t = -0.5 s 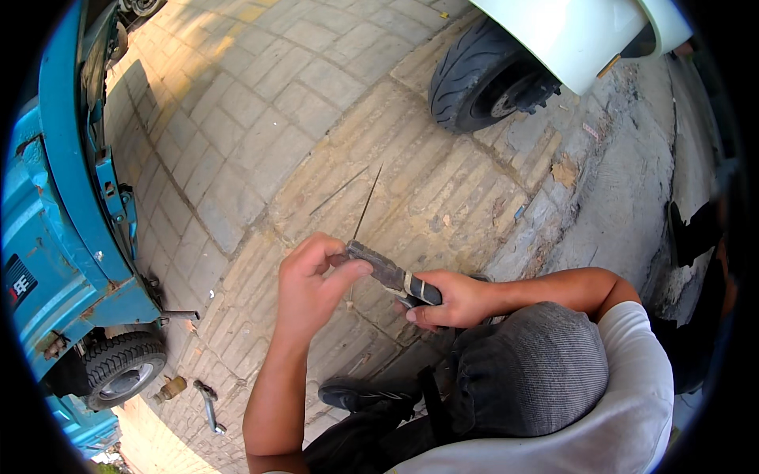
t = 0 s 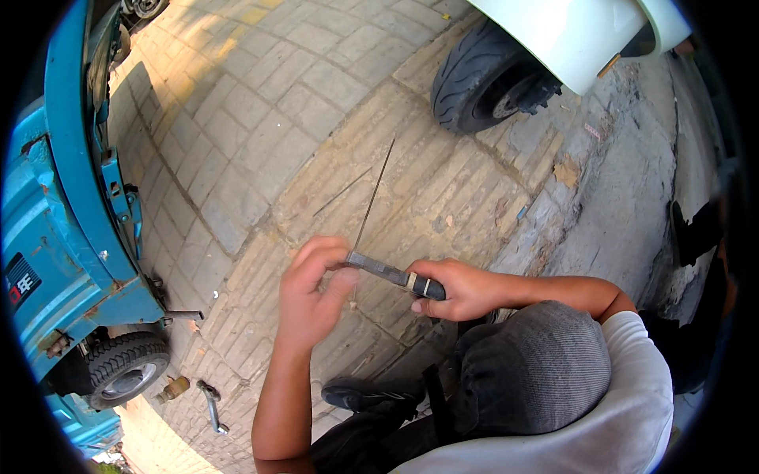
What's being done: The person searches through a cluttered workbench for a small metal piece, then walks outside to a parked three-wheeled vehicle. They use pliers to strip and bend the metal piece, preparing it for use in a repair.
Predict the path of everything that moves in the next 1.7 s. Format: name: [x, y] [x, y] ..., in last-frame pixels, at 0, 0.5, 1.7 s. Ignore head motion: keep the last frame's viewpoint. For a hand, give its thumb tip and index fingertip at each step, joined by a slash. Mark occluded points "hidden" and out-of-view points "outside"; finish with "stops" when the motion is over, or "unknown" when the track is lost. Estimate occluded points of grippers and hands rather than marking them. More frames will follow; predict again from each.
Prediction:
left hand: [360, 272]/[349, 257] [365, 299]/[348, 272] [347, 263]/[347, 252]
right hand: [415, 309]/[408, 288] [417, 320]/[391, 286] [414, 310]/[390, 271]

